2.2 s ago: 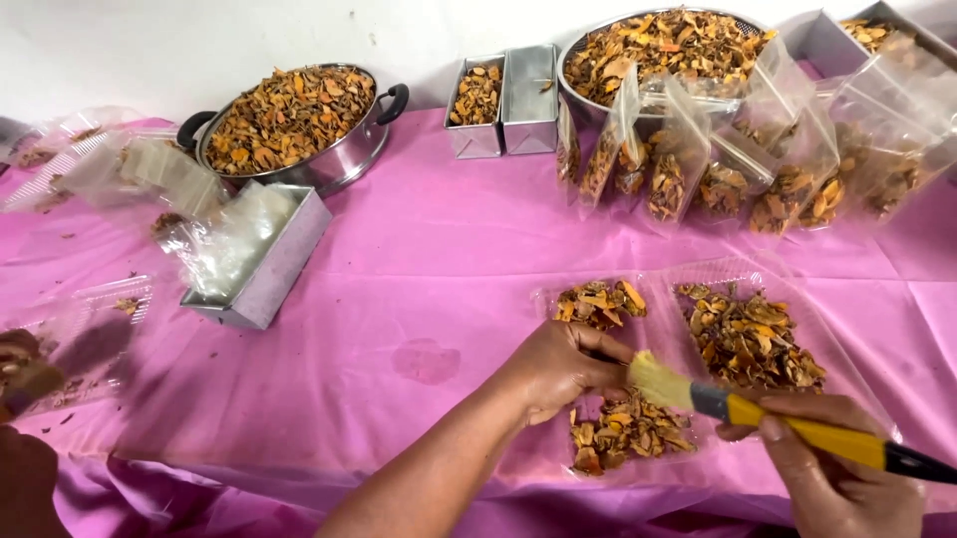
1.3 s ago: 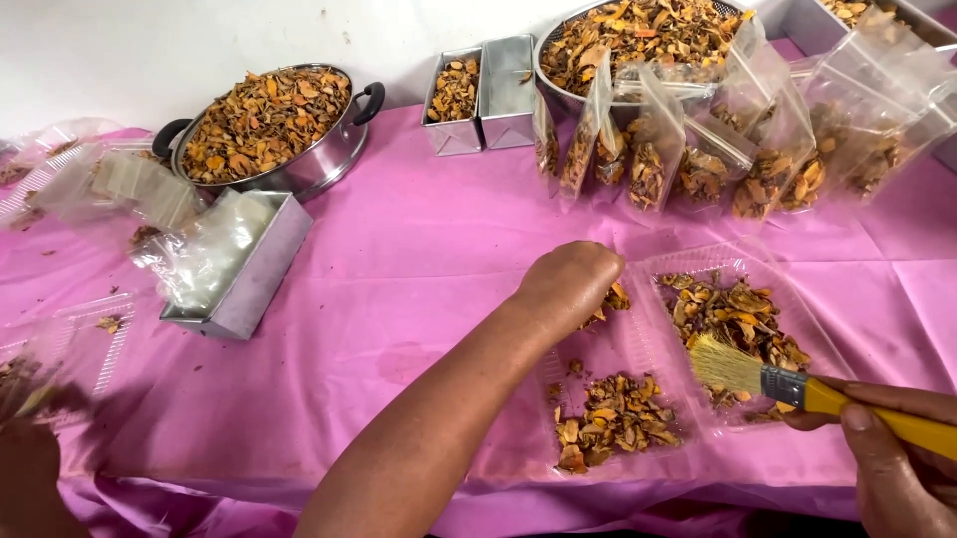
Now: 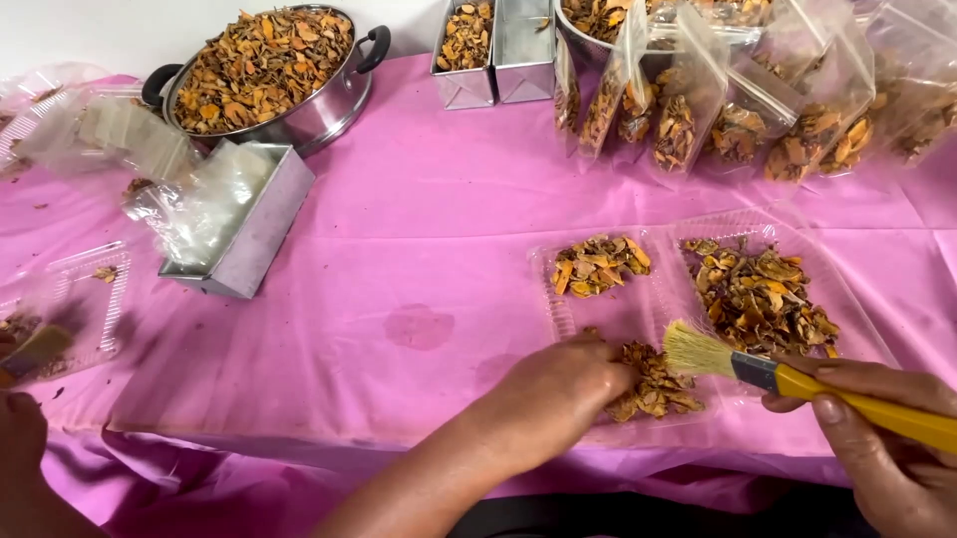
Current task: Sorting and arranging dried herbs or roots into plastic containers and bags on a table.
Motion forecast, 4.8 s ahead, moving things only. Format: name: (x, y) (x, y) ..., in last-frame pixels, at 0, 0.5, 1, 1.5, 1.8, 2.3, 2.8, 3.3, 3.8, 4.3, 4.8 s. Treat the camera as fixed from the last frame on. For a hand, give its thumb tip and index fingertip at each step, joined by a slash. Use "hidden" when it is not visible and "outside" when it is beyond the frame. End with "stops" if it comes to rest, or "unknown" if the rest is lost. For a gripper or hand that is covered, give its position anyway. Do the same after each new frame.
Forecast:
yellow-handled paintbrush: (815, 389) (826, 396) (825, 397) (830, 394) (804, 401) (800, 392) (824, 370) (805, 368) (817, 344) (832, 357) (824, 365)
small orange dried root slice: hidden hidden hidden (640, 354) (640, 333) (641, 328) (647, 353) (633, 351) (587, 243) hidden hidden
left hand: (611, 395)/(613, 401) (587, 382)/(601, 393) (599, 387)/(597, 392) (640, 373)/(652, 355) (634, 352)/(639, 326) (633, 342)/(635, 319) (635, 363)/(638, 324) (622, 361)/(604, 263) (580, 258)/(570, 207) (542, 278)/(550, 290) (586, 352)/(605, 354)
right hand: (826, 406)/(821, 372) (836, 412)/(825, 377) (835, 411)/(827, 376) (838, 409)/(832, 376) (802, 401)/(793, 385) (793, 389)/(788, 373) (813, 369)/(806, 351) (836, 372)/(825, 348) (815, 348)/(809, 330) (842, 356)/(827, 339) (816, 370)/(817, 350)

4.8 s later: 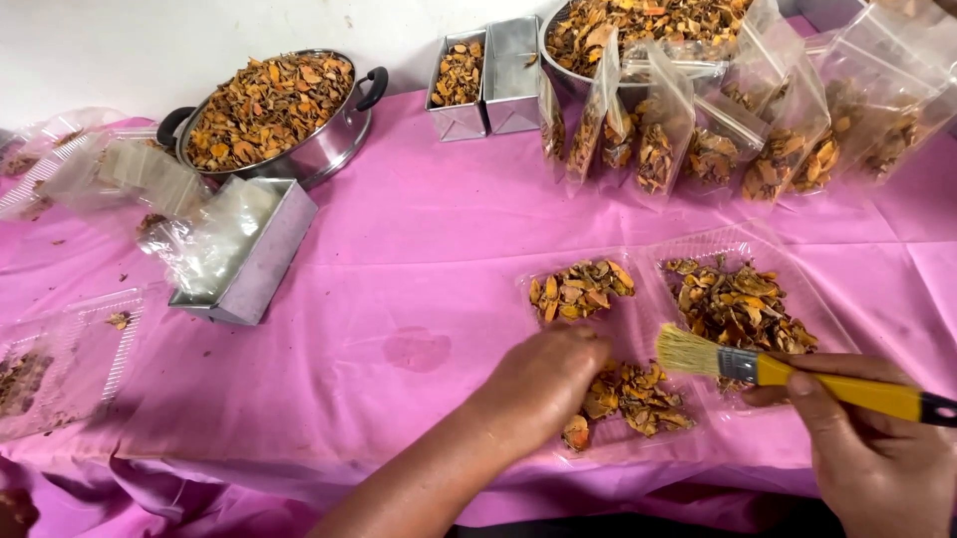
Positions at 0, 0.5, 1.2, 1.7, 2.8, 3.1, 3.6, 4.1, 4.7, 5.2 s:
yellow-handled paintbrush: (804, 377) (767, 388) (783, 393) (812, 421) (790, 364) (830, 373) (833, 379) (808, 388) (802, 391) (805, 399)
round tan dried root slice: hidden hidden hidden hidden (626, 351) (600, 305) hidden hidden hidden hidden
left hand: (578, 370)/(596, 371) (581, 422)/(589, 433) (604, 412)/(604, 414) (631, 388)/(640, 384) (612, 355)/(619, 332) (592, 304)/(599, 288) (578, 296)/(585, 292) (638, 397)/(638, 394) (622, 426)/(625, 430) (597, 405)/(619, 412)
right hand: (797, 382)/(797, 362) (744, 392)/(742, 368) (760, 397)/(760, 371) (805, 428)/(797, 394) (800, 374)/(783, 358) (834, 369)/(818, 357) (834, 372)/(818, 359) (788, 389)/(793, 371) (776, 392)/(777, 371) (783, 400)/(788, 379)

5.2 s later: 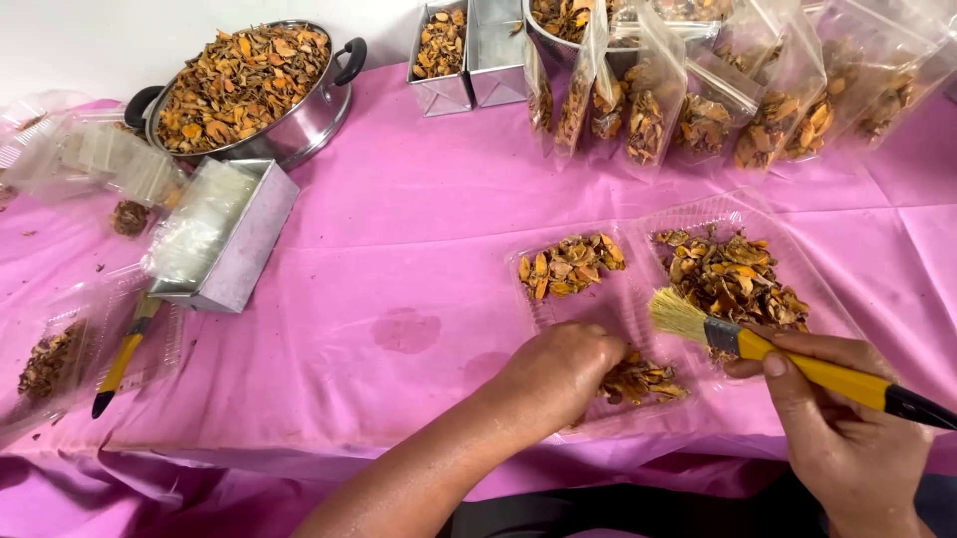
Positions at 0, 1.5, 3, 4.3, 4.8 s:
yellow-handled paintbrush: (792, 362) (759, 361) (779, 354) (835, 355) (826, 360)
small dried root piece: hidden (603, 320) (620, 337) hidden hidden
left hand: (586, 377)/(609, 383) (607, 331)/(609, 312) (572, 359)/(610, 343) (620, 395)/(621, 394) (601, 389)/(611, 395)
right hand: (771, 363)/(776, 342) (755, 369)/(742, 349) (777, 357)/(769, 335) (843, 348)/(828, 335) (827, 356)/(816, 341)

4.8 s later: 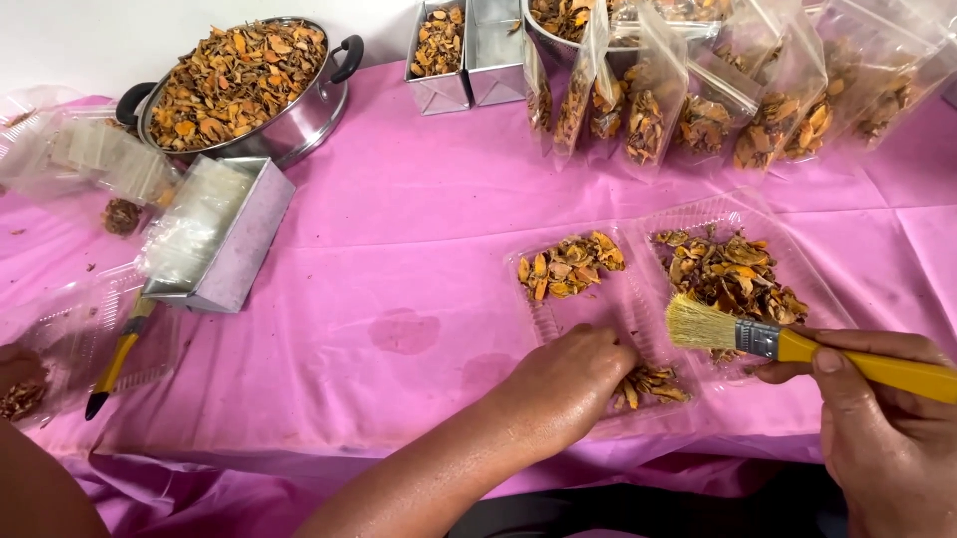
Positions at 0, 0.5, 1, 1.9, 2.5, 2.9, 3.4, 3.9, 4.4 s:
yellow-handled paintbrush: (822, 353) (820, 360) (797, 364) (758, 361) (773, 348) (742, 367) (796, 360) stops
left hand: (599, 383)/(609, 390) (599, 370)/(624, 373) (611, 337)/(610, 323) (604, 330)/(605, 318) (605, 347)/(601, 335) (594, 334)/(595, 322) (521, 263)/(541, 265) (521, 288)/(534, 298) (644, 418)/(623, 379)
right hand: (824, 349)/(812, 334) (820, 354)/(806, 334) (782, 372)/(778, 349) (754, 369)/(742, 347) (786, 353)/(767, 336) (738, 372)/(723, 348) (795, 365)/(787, 336) (802, 362)/(791, 331) (778, 357)/(777, 343)

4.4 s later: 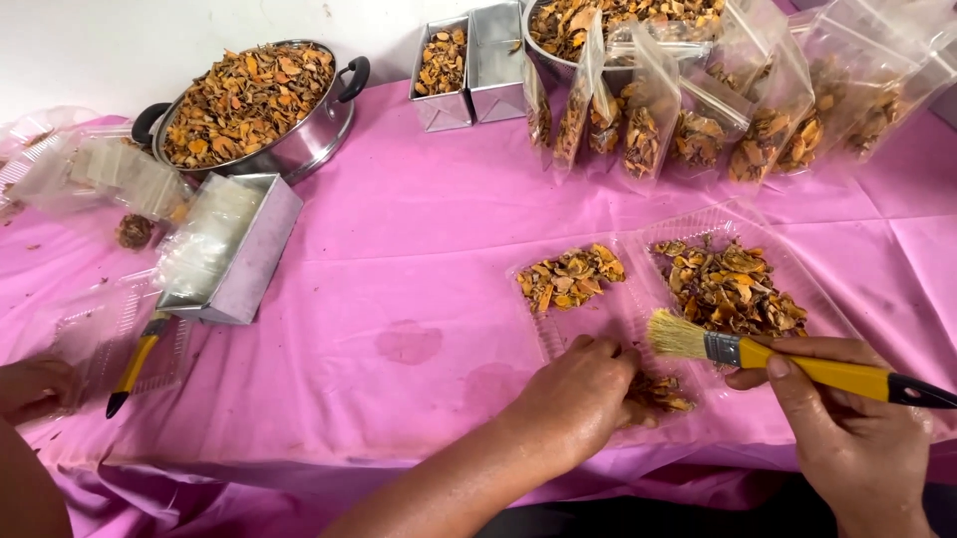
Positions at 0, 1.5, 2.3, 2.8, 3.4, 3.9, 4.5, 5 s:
yellow-handled paintbrush: (796, 363) (792, 362) (772, 401) (766, 395) (779, 361) (809, 332) (817, 335) (774, 355)
left hand: (647, 426)/(625, 387) (628, 400)/(629, 396) (628, 357)/(632, 352) (618, 346)/(621, 327) (614, 340)/(618, 329) (614, 348)/(620, 333) (619, 357)/(620, 341) (608, 341)/(607, 326)
right hand: (777, 364)/(776, 350) (777, 363)/(775, 348) (751, 401)/(743, 382) (752, 389)/(746, 386) (774, 356)/(765, 351) (800, 325)/(796, 326) (813, 336)/(811, 333) (759, 352)/(753, 343)

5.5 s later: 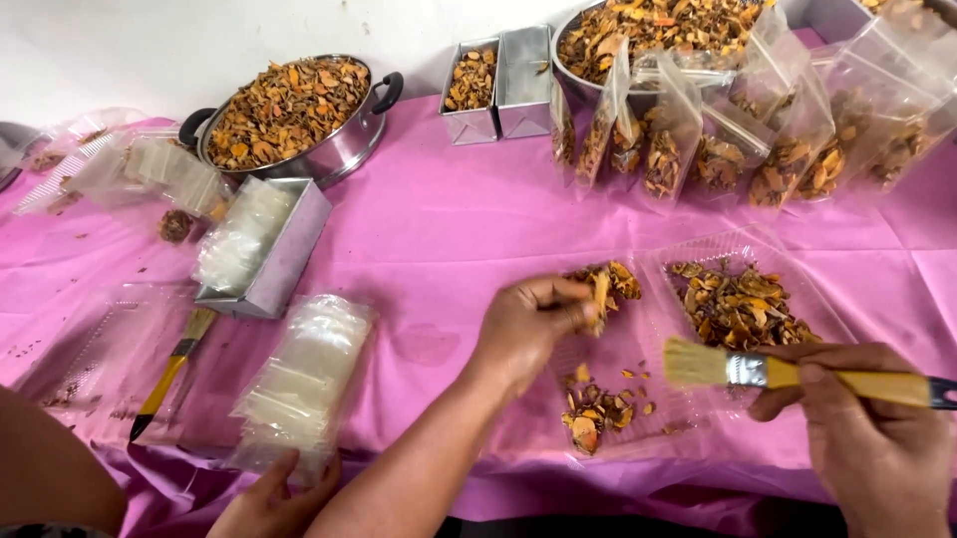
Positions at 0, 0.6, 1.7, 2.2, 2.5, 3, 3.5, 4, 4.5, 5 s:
yellow-handled paintbrush: (810, 375) (814, 388) (777, 416) (725, 446) (708, 440) (694, 437) (687, 433) stops
left hand: (593, 311)/(594, 293) (547, 300)/(564, 310) (529, 369)/(545, 367) (572, 418)/(590, 378) (584, 434)/(601, 424) (630, 440)/(620, 424) (568, 439)/(574, 437) (592, 417)/(606, 431) (623, 435)/(612, 431) (585, 406)/(608, 425)
right hand: (803, 374)/(791, 363) (816, 385)/(810, 378) (761, 415)/(765, 400) (734, 491)/(702, 446) (722, 464)/(685, 436) (712, 458)/(672, 434) (695, 458)/(666, 434) stops

